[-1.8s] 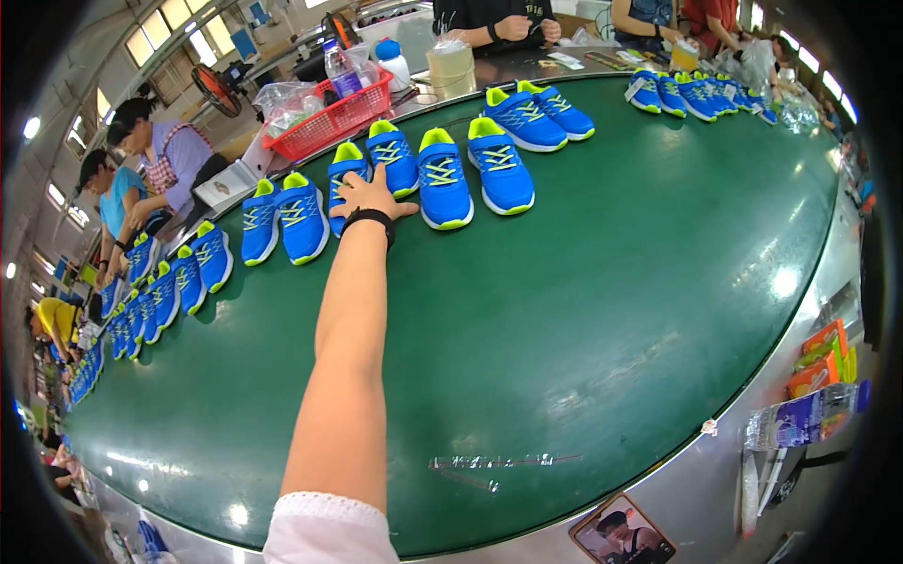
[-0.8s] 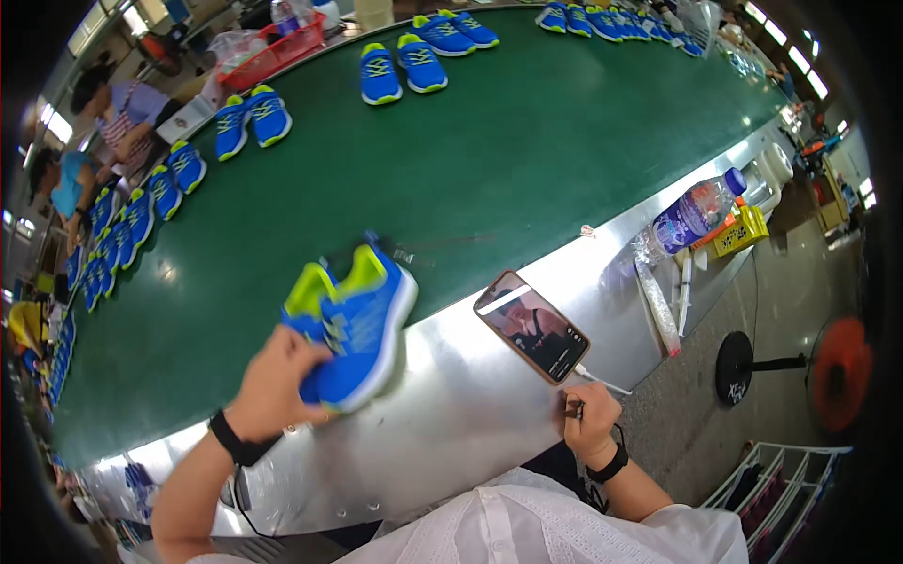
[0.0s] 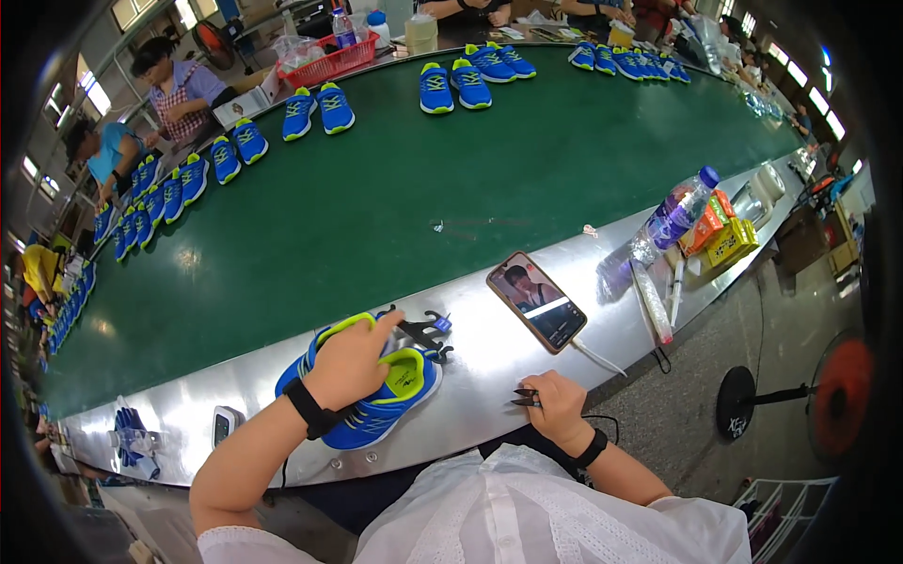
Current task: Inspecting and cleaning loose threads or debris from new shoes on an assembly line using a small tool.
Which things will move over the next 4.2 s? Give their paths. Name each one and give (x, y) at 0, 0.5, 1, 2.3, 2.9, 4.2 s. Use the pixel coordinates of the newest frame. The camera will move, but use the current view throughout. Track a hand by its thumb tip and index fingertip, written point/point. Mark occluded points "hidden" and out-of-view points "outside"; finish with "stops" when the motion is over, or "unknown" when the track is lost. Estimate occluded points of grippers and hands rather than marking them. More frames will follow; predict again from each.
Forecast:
blue sneaker with lime lining: (319, 358) (416, 381) (404, 378) (399, 399) (397, 393) (418, 400)
blue sneaker with lime lining: (384, 403) (360, 389) (348, 409) (348, 409) (348, 409) (364, 409)
small black thread snips: (528, 399) (528, 401) (530, 400) (461, 460) (448, 461) (479, 426)
left hand: (388, 366)/(402, 326) (402, 474)/(435, 464) (433, 456)/(406, 387) (440, 487)/(449, 470) (435, 491)/(442, 477) (382, 475)/(347, 436)
right hand: (533, 391)/(527, 384) (533, 394)/(528, 388) (533, 395)/(525, 385) (456, 458)/(423, 438) (446, 461)/(420, 430) (462, 437)/(459, 390)

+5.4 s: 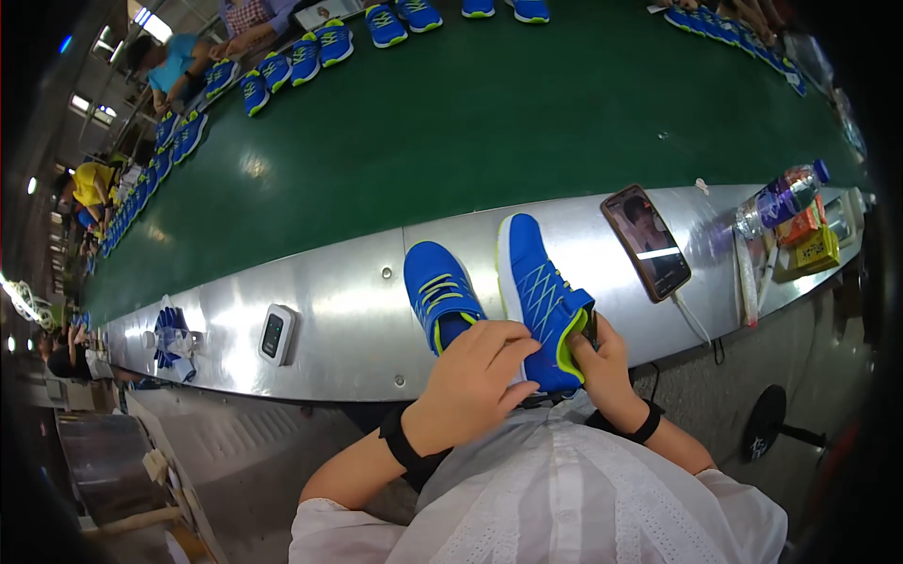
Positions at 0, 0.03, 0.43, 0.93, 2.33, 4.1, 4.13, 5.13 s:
small black thread snips: (593, 330) (588, 331) (589, 338) hidden (587, 368) (527, 358) (527, 357) (592, 378)
left hand: (530, 384)/(534, 347) (530, 384)/(534, 348) (536, 383)/(541, 363) (529, 389)/(530, 372) (505, 359)/(511, 354) (504, 353)/(507, 348) (504, 353)/(507, 348) (536, 353)/(574, 304)
right hand: (574, 333)/(564, 315) (572, 335)/(564, 318) (575, 336)/(573, 319) (562, 344)/(565, 319) (576, 380)/(589, 351) (559, 380)/(566, 374) (558, 381)/(565, 374) (601, 390)/(613, 370)

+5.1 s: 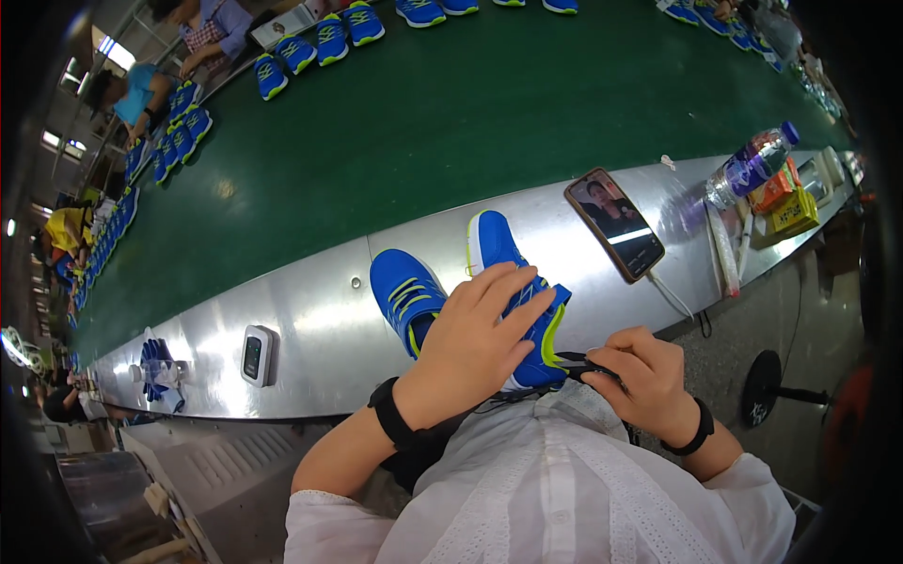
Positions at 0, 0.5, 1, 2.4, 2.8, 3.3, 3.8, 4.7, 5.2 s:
blue sneaker with lime lining: (519, 293) (512, 295) (510, 294) (506, 297) (503, 300) (504, 300) (501, 298) (496, 306) (495, 306)
small black thread snips: (578, 362) (570, 366) (562, 366) (560, 368) (562, 365) (605, 344) (568, 380) (561, 384) (558, 379)
left hand: (519, 345)/(551, 292) (514, 354)/(545, 300) (511, 356)/(541, 303) (509, 357)/(537, 302) (506, 358)/(534, 303) (505, 357)/(530, 303) (507, 381)/(512, 366) (451, 336)/(451, 319) (452, 305)/(453, 291)
right hand: (589, 374)/(599, 353) (583, 379)/(586, 366) (582, 377)/(581, 364) (574, 382)/(579, 365) (577, 381)/(580, 367) (585, 362)/(594, 337) (535, 398)/(544, 368) (530, 398)/(538, 371) (530, 398)/(536, 367)

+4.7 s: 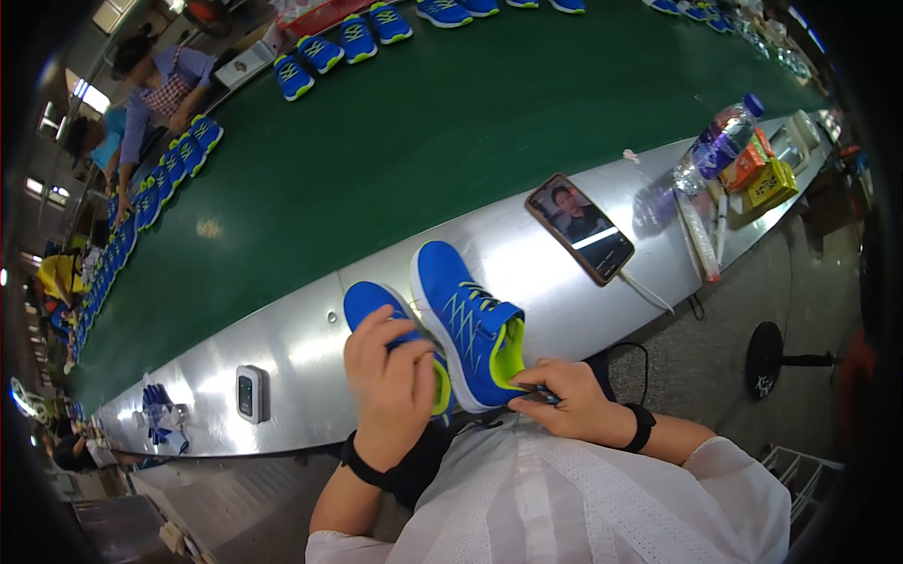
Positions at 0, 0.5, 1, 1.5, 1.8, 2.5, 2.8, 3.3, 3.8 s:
blue sneaker with lime lining: (388, 338) (388, 338) (388, 338) (388, 338) (393, 347) (388, 353) (386, 354) (391, 357) (393, 346)
small black thread snips: (539, 393) (536, 390) (536, 390) (558, 359) (565, 315) (547, 210) (571, 235) (519, 335) (514, 331)
left hand: (424, 360)/(421, 344) (424, 329)/(422, 316) (276, 276)/(266, 249) (365, 380)/(343, 347) (414, 395)/(365, 354) (402, 394)/(366, 350) (414, 389)/(362, 354) (395, 398)/(361, 358) (393, 396)/(361, 353)
right hand: (511, 410)/(514, 384) (510, 410)/(512, 381) (512, 408)/(513, 379) (532, 364)/(533, 358) (545, 319)/(546, 310) (564, 225)/(550, 185) (558, 253)/(549, 229) (500, 365)/(498, 321) (498, 353)/(504, 317)

